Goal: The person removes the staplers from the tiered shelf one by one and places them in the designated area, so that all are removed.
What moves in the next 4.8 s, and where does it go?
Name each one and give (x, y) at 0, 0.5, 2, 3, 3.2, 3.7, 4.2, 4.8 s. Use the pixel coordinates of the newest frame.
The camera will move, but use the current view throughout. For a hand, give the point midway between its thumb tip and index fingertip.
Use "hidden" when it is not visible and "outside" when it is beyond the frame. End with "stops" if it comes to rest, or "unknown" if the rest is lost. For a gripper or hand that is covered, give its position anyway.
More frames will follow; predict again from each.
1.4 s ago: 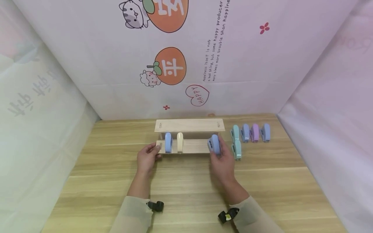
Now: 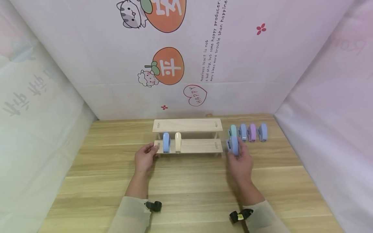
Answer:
blue mini stapler: (234, 145) (241, 146) stops
right hand: (238, 145) (245, 146) (251, 148) (247, 141) (247, 141) (241, 142) (232, 142) (218, 143)

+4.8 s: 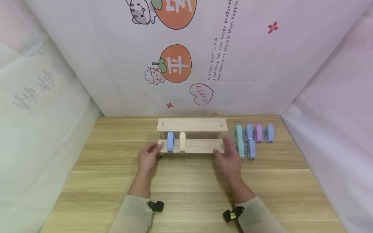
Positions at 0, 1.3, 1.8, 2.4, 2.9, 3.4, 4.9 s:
cream mini stapler: (182, 142) (182, 142) (182, 142) (182, 142) (182, 142) (183, 141) (192, 141)
right hand: (224, 143) (200, 144) (193, 145) (188, 144) (185, 141) (186, 141) (196, 140)

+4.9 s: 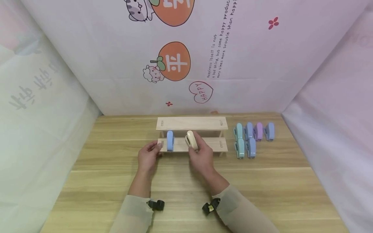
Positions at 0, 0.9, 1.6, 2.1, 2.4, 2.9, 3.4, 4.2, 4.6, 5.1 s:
cream mini stapler: (192, 140) (203, 139) (210, 139) (214, 138) (217, 138) (223, 139) (229, 140) (242, 140) (251, 140) (261, 142)
right hand: (196, 139) (207, 138) (215, 138) (219, 138) (221, 138) (228, 139) (234, 139) (246, 140) (255, 140) (265, 141)

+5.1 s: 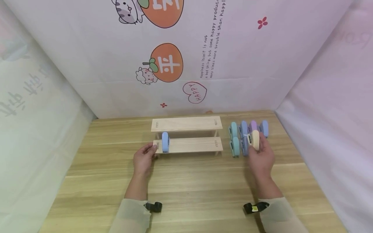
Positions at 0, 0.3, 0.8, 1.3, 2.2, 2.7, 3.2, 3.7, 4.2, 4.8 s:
right hand: (259, 139) (264, 141) (266, 142) (263, 144) (262, 145) (261, 145) (264, 143) (263, 140) (256, 139) (246, 139)

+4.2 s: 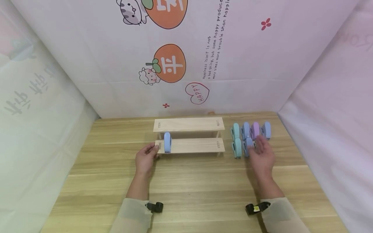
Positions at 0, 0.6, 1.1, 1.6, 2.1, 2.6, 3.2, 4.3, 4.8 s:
right hand: (258, 141) (249, 140) (237, 139) (228, 139) (218, 139) (211, 139) (202, 139) (183, 144) (176, 144)

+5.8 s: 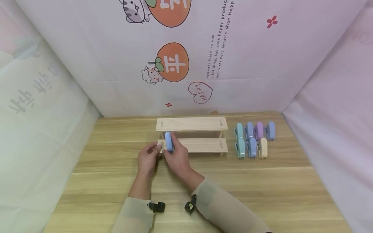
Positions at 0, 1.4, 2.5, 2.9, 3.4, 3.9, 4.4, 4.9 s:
blue mini stapler: (169, 142) (176, 141) (188, 141) (192, 140) (197, 139) (205, 140) (211, 140) (219, 141)
right hand: (172, 141) (179, 141) (192, 140) (196, 140) (202, 139) (209, 139) (216, 140) (223, 140)

